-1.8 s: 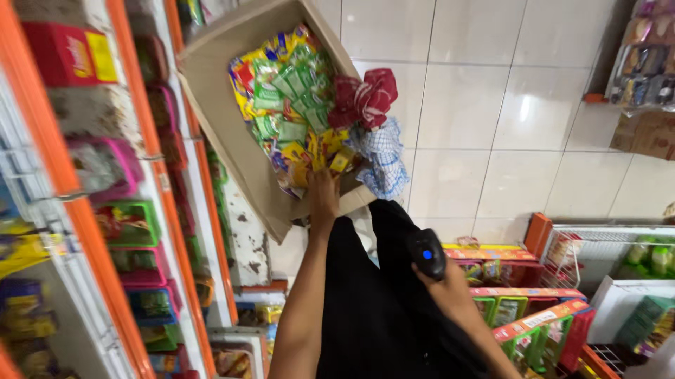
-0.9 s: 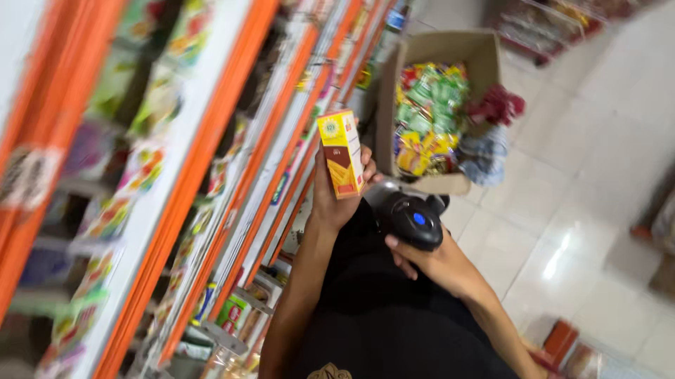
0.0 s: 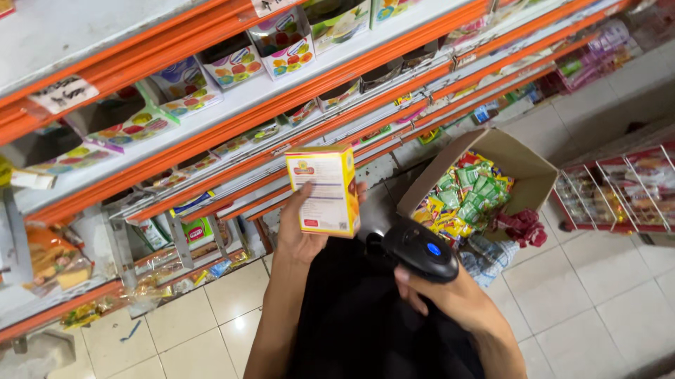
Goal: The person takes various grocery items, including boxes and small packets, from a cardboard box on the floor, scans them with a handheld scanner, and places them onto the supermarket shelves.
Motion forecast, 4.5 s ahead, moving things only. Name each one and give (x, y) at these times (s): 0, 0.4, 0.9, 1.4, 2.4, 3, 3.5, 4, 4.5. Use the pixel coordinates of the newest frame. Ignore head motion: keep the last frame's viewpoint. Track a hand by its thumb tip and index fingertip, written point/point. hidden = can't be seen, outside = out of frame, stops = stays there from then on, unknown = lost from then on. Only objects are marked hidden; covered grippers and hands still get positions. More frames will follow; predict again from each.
black handheld barcode scanner: (421, 251) (427, 268) (438, 249) (180, 202) (186, 205) (420, 200) (535, 309) (474, 257) (473, 245)
yellow Maizena cornstarch box: (324, 192) (337, 210) (286, 224) (10, 135) (52, 118) (55, 58) hidden hidden hidden
left hand: (305, 184)/(339, 165) (321, 202)/(352, 186) (272, 269)/(248, 208) (50, 157)/outside (87, 144)/(93, 173) (409, 221)/(411, 205) (467, 246)/(466, 247) (442, 281)/(438, 280) (432, 281)/(428, 284)
right hand: (397, 274)/(401, 273) (409, 297)/(415, 304) (409, 278)/(410, 271) (174, 242)/(170, 203) (172, 221)/(156, 164) (403, 224)/(406, 214) (515, 298)/(509, 296) (465, 254)/(467, 258) (467, 244)/(471, 248)

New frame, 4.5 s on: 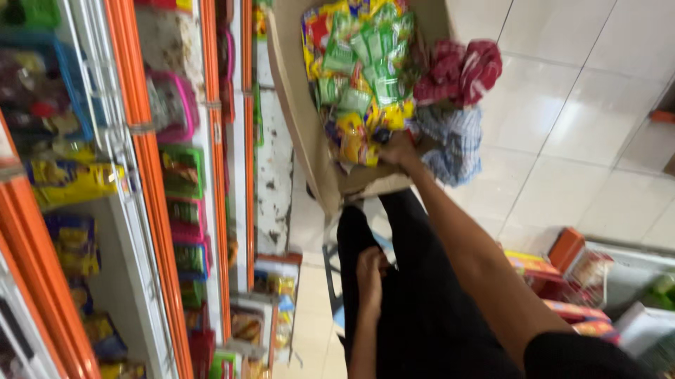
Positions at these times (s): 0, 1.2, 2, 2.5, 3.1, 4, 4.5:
black handheld barcode scanner: (382, 136) (372, 186) hidden outside outside hidden hidden
yellow Maizena cornstarch box: (360, 151) (358, 217) outside outside hidden hidden hidden
left hand: (375, 257)/(378, 251) (365, 268)/(348, 249) outside outside unknown
right hand: (375, 147)/(384, 138) (372, 224)/(378, 198) outside outside outside unknown

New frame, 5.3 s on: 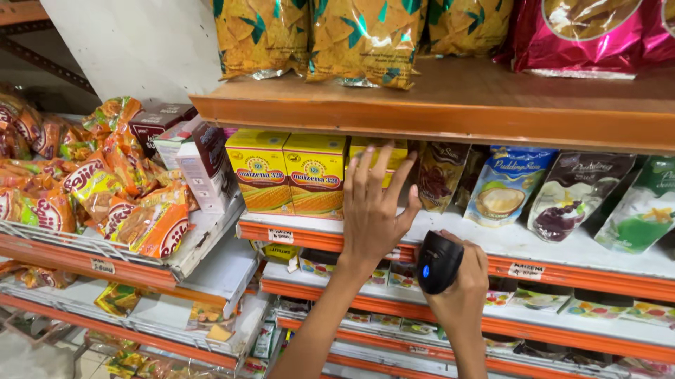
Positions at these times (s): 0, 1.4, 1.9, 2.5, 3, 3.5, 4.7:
black handheld barcode scanner: (438, 262) outside outside outside outside outside outside
yellow Maizena cornstarch box: (378, 168) (365, 147) hidden hidden hidden hidden hidden
left hand: (412, 188)/(408, 158) outside/(518, 372) outside outside outside outside outside
right hand: (420, 257)/(440, 237) outside outside outside outside outside outside

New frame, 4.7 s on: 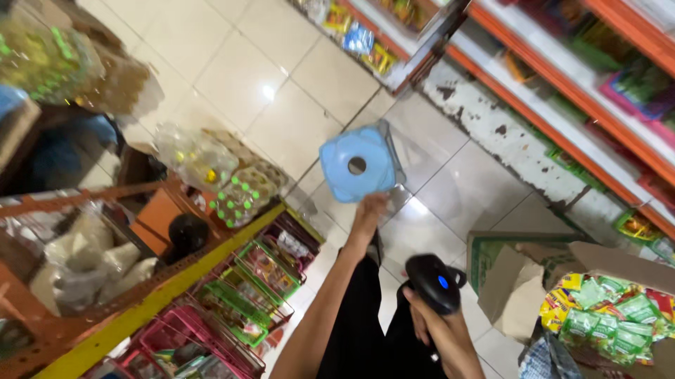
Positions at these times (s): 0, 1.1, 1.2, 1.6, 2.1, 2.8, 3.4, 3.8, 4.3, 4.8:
black handheld barcode scanner: (433, 283) (481, 305) (485, 304) (504, 317) (459, 240) (431, 184) (427, 154) (512, 156) (533, 306) (527, 307)
blue plastic stool: (359, 165) (395, 206) (395, 203) (375, 188) (394, 195) (404, 195) (410, 154) (446, 158) hidden hidden
large open cardboard box: (596, 314) (596, 314) (596, 314) (596, 314) (596, 314) (596, 314) (596, 314) (596, 314) (572, 284) (584, 304)
left hand: (385, 207)/(385, 201) (408, 231)/(440, 216) (410, 226)/(440, 218) (386, 212)/(414, 213) (388, 221)/(414, 211) (416, 173)/(427, 158) (403, 163)/(400, 159) (455, 149)/(462, 150) (554, 282)/(580, 290) (588, 263)/(626, 264)
right hand: (409, 297)/(405, 277) (464, 304)/(463, 299) (468, 304)/(466, 298) (488, 313)/(484, 308) (443, 241)/(442, 242) (422, 194)/(432, 191) (421, 164)/(421, 165) (494, 162)/(506, 159) (525, 301)/(541, 307) (513, 303)/(531, 314)

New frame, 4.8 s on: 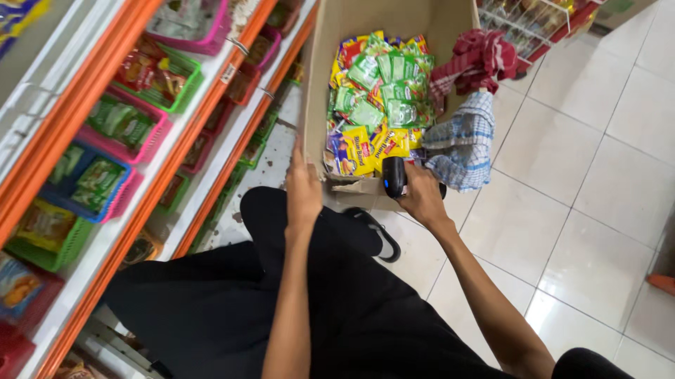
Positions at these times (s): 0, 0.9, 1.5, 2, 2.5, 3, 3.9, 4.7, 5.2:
black handheld barcode scanner: (393, 177) (449, 189) (422, 204) (401, 182) (408, 172) (394, 166) (446, 132) (110, 257) (173, 285)
large open cardboard box: (388, 93) (392, 129) (396, 158) (408, 164) (401, 160) (378, 159) stops
green mayonnaise sachet: (407, 114) (407, 114) (407, 114) (407, 114) (421, 155) (408, 165) (401, 161) (103, 284) (135, 273)
left hand: (309, 160)/(295, 130) (392, 233)/(376, 214) (381, 251)/(383, 227) (403, 264)/(404, 258) (415, 260)/(417, 236) (421, 246)/(412, 224) (315, 306)/(315, 301) (73, 321)/(64, 303) (110, 294)/(110, 278)
right hand: (394, 191)/(398, 172) (453, 213)/(452, 191) (437, 223)/(431, 204) (414, 196)/(404, 176) (412, 186)/(409, 165) (392, 185)/(403, 174) (418, 161)/(426, 147) (120, 287)/(129, 279) (173, 309)/(187, 306)

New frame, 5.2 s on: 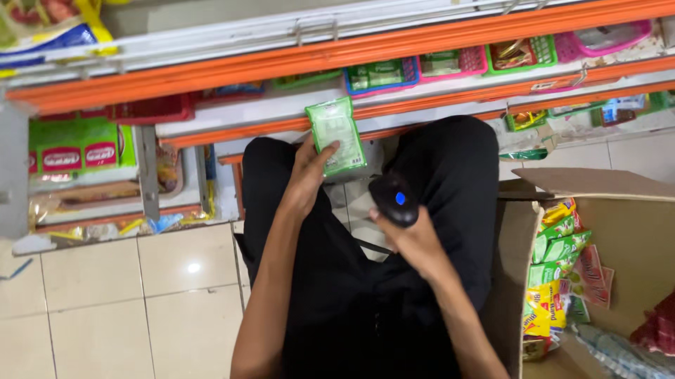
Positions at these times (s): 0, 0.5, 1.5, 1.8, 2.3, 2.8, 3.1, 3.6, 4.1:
black handheld barcode scanner: (394, 199) (393, 210) (435, 152) (431, 151) (490, 131) (477, 131) (486, 130) (612, 257) (562, 285)
green mayonnaise sachet: (336, 136) (347, 138) (359, 143) (427, 97) (421, 67) (420, 64) (422, 63) (411, 59) (411, 59)
left hand: (338, 144)/(337, 126) (352, 148)/(349, 127) (351, 147)/(350, 130) (397, 112)/(398, 97) (436, 68)/(422, 49) (443, 91)/(448, 73) (433, 103)/(450, 79) (536, 127)/(555, 99) (568, 275)/(580, 270)
right hand: (373, 214)/(385, 224) (373, 220)/(384, 236) (390, 156)/(396, 151) (413, 146)/(424, 141) (460, 119)/(471, 122) (447, 119)/(454, 133) (452, 122)/(458, 131) (577, 236)/(557, 238) (541, 291)/(544, 290)

